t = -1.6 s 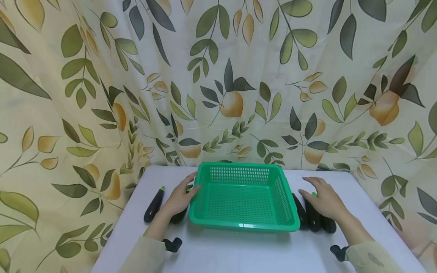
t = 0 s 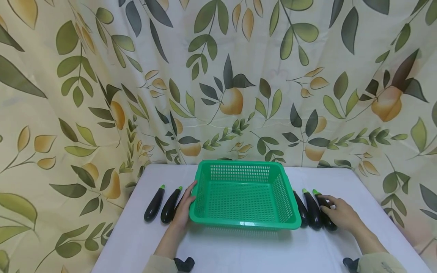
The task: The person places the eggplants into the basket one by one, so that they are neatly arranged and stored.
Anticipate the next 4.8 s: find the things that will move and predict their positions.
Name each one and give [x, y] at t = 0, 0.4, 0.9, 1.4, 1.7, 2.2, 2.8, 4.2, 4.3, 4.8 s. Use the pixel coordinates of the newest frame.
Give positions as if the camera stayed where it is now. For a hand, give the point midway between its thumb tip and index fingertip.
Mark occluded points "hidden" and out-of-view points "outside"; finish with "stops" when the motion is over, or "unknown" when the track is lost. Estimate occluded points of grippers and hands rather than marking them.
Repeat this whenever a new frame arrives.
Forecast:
dark purple eggplant with green stem: [326, 212] [325, 211] [325, 212] [327, 208] [328, 206] [325, 202] [318, 196] [297, 187] [295, 187] [292, 188]
right hand: [328, 200] [327, 201] [327, 201] [330, 199] [330, 198] [326, 193] [319, 188] [297, 179] [296, 179] [292, 179]

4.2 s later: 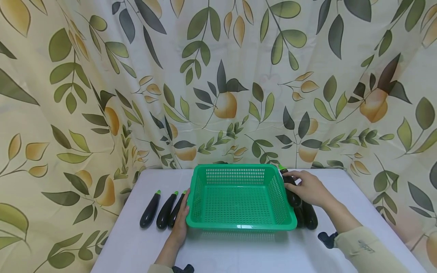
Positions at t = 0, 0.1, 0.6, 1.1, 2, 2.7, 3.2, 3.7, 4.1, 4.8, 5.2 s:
dark purple eggplant with green stem: [291, 188] [289, 188] [286, 189] [279, 189] [272, 193] [267, 196] [265, 197] [265, 200] [265, 201] [266, 205] [266, 206]
right hand: [292, 180] [290, 180] [286, 180] [281, 181] [272, 185] [267, 188] [265, 190] [265, 193] [265, 196] [266, 198] [267, 199]

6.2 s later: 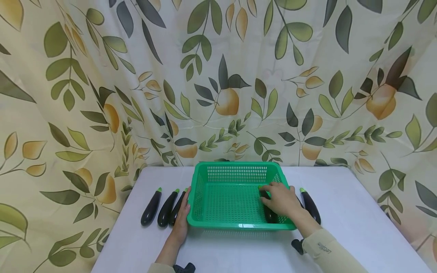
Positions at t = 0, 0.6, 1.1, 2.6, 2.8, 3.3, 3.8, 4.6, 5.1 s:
dark purple eggplant with green stem: [310, 206] [310, 206] [310, 206] [310, 206] [310, 206] [306, 208] [307, 207] [302, 196] [297, 192]
right hand: [268, 194] [274, 185] [285, 178] [313, 193] [314, 196] [313, 198] [313, 196] [309, 189] [305, 185]

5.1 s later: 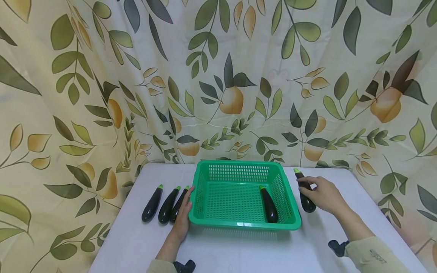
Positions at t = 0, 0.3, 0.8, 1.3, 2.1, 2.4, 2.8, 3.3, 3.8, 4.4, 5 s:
dark purple eggplant with green stem: [305, 192] [302, 188] [293, 185] [281, 186] [269, 189] [266, 191] [263, 195] [260, 198] [258, 200] stops
right hand: [307, 185] [303, 182] [294, 178] [283, 179] [270, 185] [267, 187] [264, 190] [262, 193] [259, 196] stops

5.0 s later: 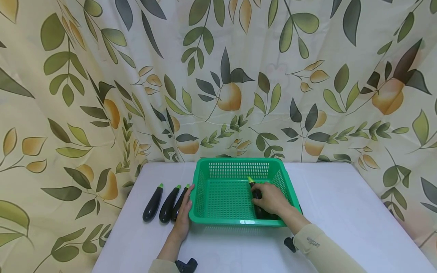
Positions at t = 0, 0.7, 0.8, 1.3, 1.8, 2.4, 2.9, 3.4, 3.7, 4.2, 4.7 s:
right hand: [259, 196] [261, 196] [261, 196] [262, 195] [261, 195] [262, 194] [265, 190] [273, 183] [277, 182] [283, 180] [291, 180]

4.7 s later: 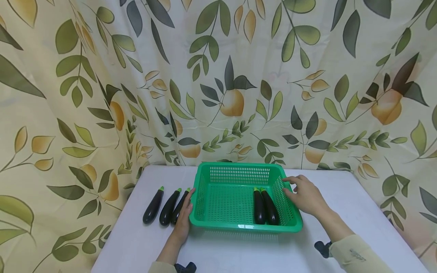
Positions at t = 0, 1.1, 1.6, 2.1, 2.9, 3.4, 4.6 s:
right hand: [291, 185] [302, 193] [302, 198] [300, 200] [300, 201] [300, 201] [304, 192]

